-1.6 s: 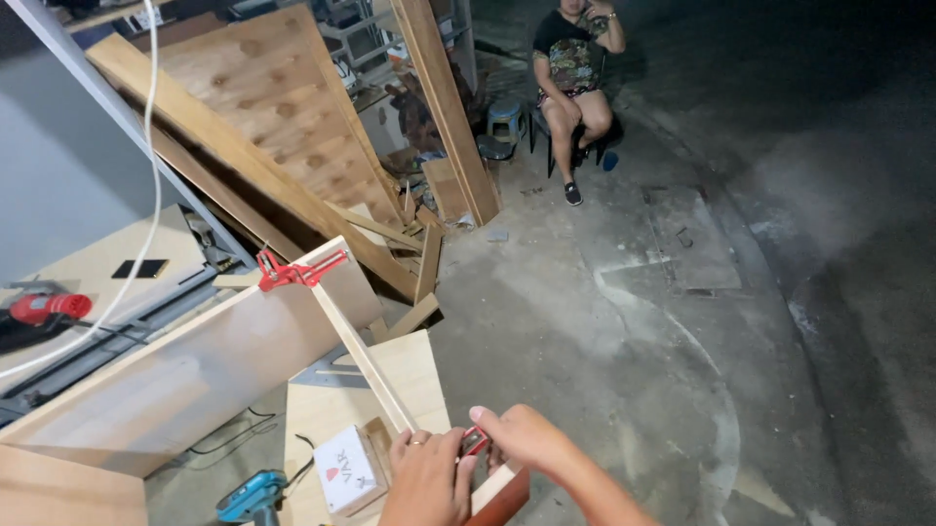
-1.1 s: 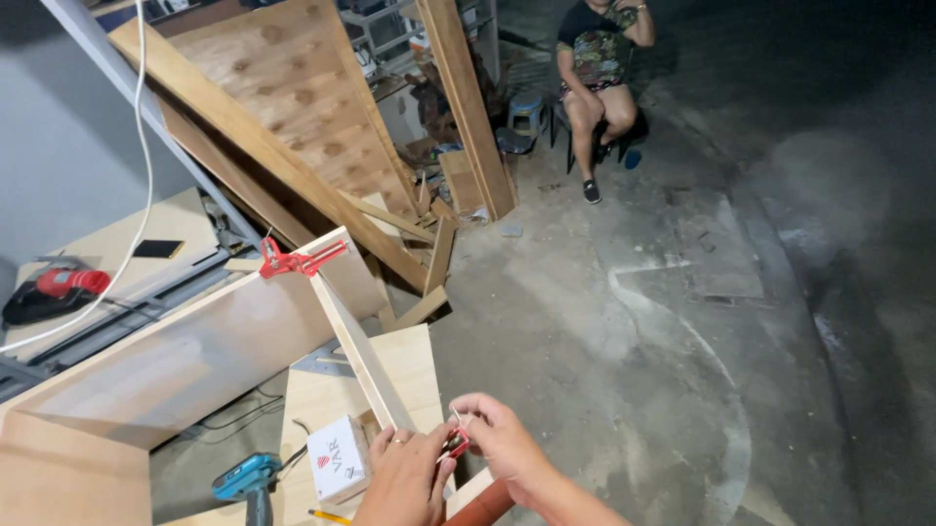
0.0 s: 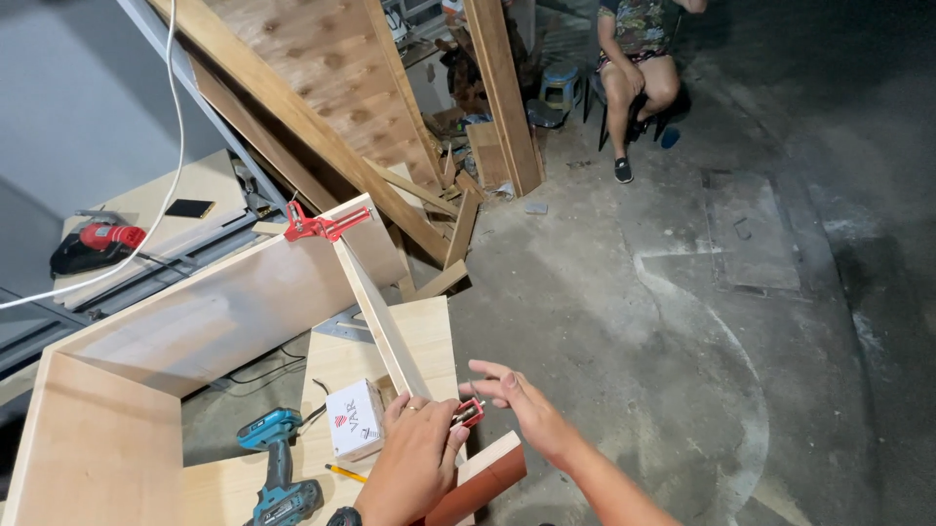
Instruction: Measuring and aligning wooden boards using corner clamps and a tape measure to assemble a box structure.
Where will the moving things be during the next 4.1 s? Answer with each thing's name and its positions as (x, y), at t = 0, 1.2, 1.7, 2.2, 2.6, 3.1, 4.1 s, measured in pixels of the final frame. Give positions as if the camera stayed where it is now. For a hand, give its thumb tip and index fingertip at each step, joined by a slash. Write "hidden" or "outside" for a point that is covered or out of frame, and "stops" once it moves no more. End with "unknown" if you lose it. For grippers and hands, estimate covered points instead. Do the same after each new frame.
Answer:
red corner clamp: (462, 418) (433, 485) (440, 478) (439, 477) (444, 479) (441, 477) (334, 470)
left hand: (460, 426)/(464, 419) outside outside outside outside outside outside
right hand: (508, 373)/(469, 368) (475, 414)/(464, 410) (482, 408)/(469, 406) (475, 410)/(463, 411) (478, 410)/(465, 410) (477, 411)/(467, 406) (403, 377)/(393, 365)

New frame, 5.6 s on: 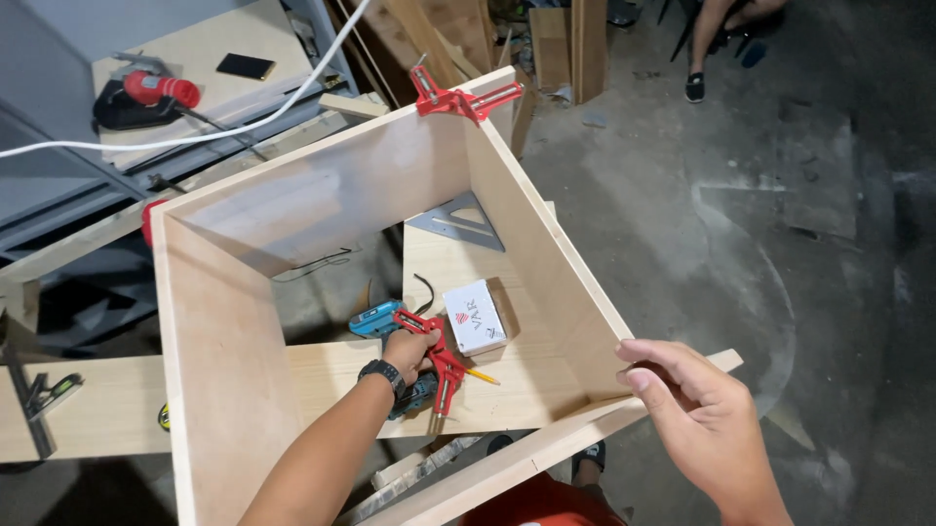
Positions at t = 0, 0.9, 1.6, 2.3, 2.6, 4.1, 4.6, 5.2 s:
red corner clamp: (439, 355) (457, 355) (476, 332) (455, 317) stops
small white VAR box: (475, 317) (477, 316) (500, 297) stops
left hand: (438, 330)/(436, 332) (444, 341)/(434, 340) (473, 325)/(459, 322) (480, 351)/(479, 358) (491, 369)/(487, 370) (751, 268)/(719, 267) (691, 202)/(668, 208) (616, 139)/(600, 153)
right hand: (635, 373)/(621, 354) (618, 388)/(603, 371) (617, 388)/(602, 370) (616, 384)/(600, 368) (622, 389)/(605, 373) (813, 281)/(795, 274) (746, 175)/(729, 174) (642, 120)/(625, 127)

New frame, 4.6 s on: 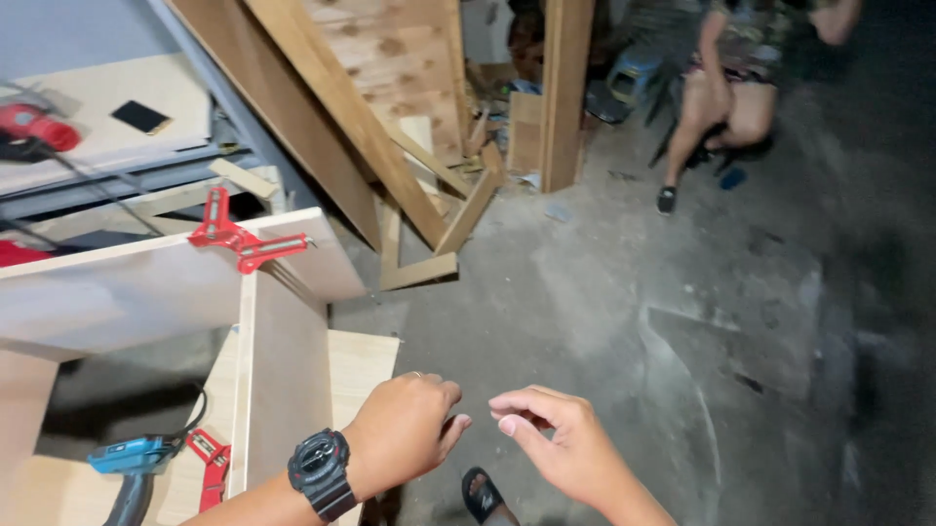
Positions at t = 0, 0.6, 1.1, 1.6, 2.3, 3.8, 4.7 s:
left hand: (465, 419)/(436, 421) (390, 325)/(368, 338) (307, 245)/(309, 249) (243, 258)/(217, 276) (253, 270)/(248, 281) (259, 272)/(253, 286) (248, 248)/(252, 261)
right hand: (506, 419)/(491, 409) (442, 301)/(428, 302) (383, 196)/(375, 214) (234, 182)/(237, 213) (230, 217)/(221, 229) (241, 196)/(222, 209) (318, 249)/(318, 278)

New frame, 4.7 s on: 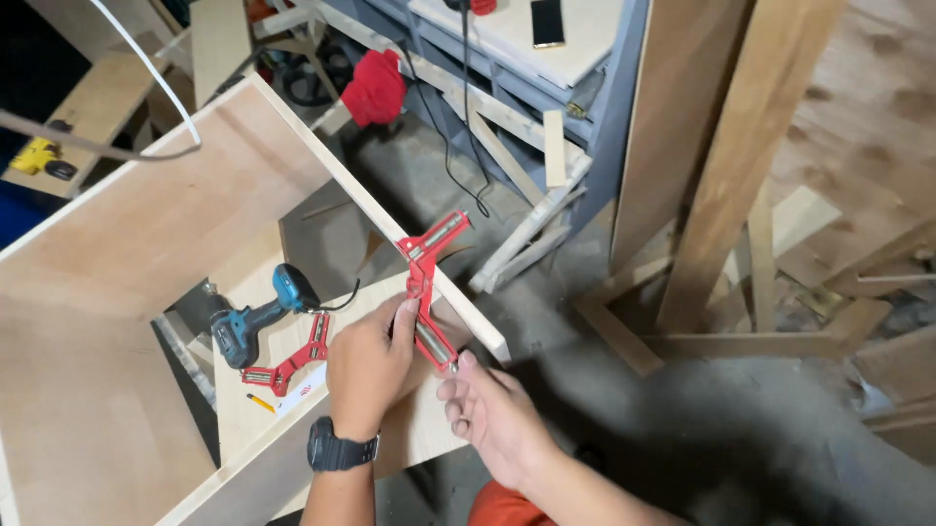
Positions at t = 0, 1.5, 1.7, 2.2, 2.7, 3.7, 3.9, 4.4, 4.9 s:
red corner clamp: (421, 281) (411, 295) (405, 294) (403, 292) (408, 285) (505, 302) (543, 354) (567, 385) (565, 386)
plywood shelf board: (275, 460) (275, 460) (275, 460) (275, 460) (275, 460) (299, 433) (306, 435) (312, 433) (318, 435)
left hand: (410, 307)/(416, 304) (417, 304)/(420, 310) (414, 301)/(420, 310) (420, 301)/(418, 302) (413, 301)/(409, 292) (420, 326)/(420, 311) (427, 328)/(425, 319) (431, 328)/(430, 319) (440, 331)/(441, 315)
right hand: (465, 357)/(439, 375) (450, 366)/(458, 343) (443, 393)/(443, 374) (440, 387)/(435, 386) (446, 352)/(466, 325) (498, 384)/(510, 338) (500, 421)/(508, 400) (506, 415)/(530, 437) (508, 413)/(528, 434)

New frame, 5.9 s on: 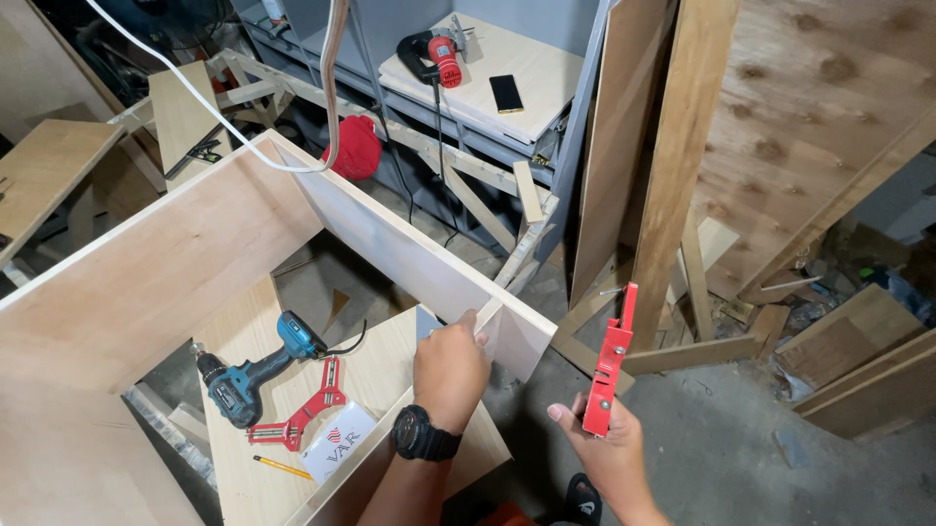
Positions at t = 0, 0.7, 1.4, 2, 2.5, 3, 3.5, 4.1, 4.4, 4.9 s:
red corner clamp: (608, 365) (601, 364) (592, 367) (589, 370) (587, 370) (573, 375) (520, 404) (517, 405) (430, 431) (302, 513)
left hand: (475, 337)/(476, 321) (483, 343)/(481, 325) (483, 339)/(479, 318) (484, 339)/(480, 316) (485, 340)/(478, 317) (462, 379)/(441, 354) (388, 451)/(353, 423) outside outside outside
right hand: (554, 410)/(579, 425) (550, 409)/(574, 424) (544, 414)/(573, 434) (542, 417)/(570, 438) (541, 417)/(570, 437) (529, 424)/(558, 443) (500, 459)/(535, 461) (487, 488)/(519, 490) outside/(381, 484) outside

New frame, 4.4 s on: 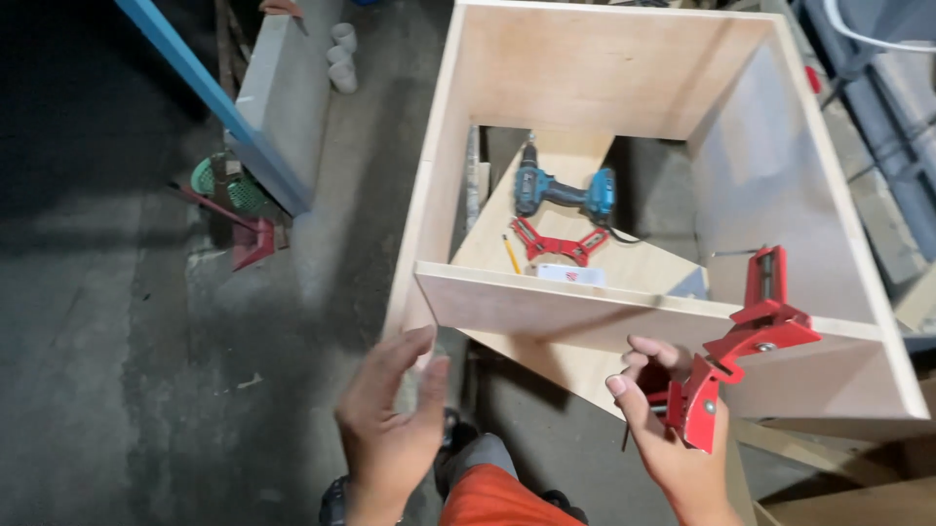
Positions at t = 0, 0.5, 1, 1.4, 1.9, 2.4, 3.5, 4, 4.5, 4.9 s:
red corner clamp: (727, 354) (555, 299) (515, 295) (515, 300) (509, 310) (505, 313) outside outside outside outside
left hand: (441, 358)/(432, 336) (427, 340)/(392, 275) (412, 343)/(399, 282) (414, 341)/(402, 282) (420, 330)/(402, 282) (424, 320)/(429, 292) (450, 349)/(452, 291) (717, 468)/(710, 439) (866, 450)/(853, 429) (836, 358)/(840, 318)
right hand: (616, 378)/(636, 343) (539, 330)/(524, 284) (524, 326)/(511, 299) (511, 332)/(511, 302) (517, 344)/(511, 304) (512, 344)/(512, 301) (910, 385)/(911, 357) outside outside outside/(906, 294)

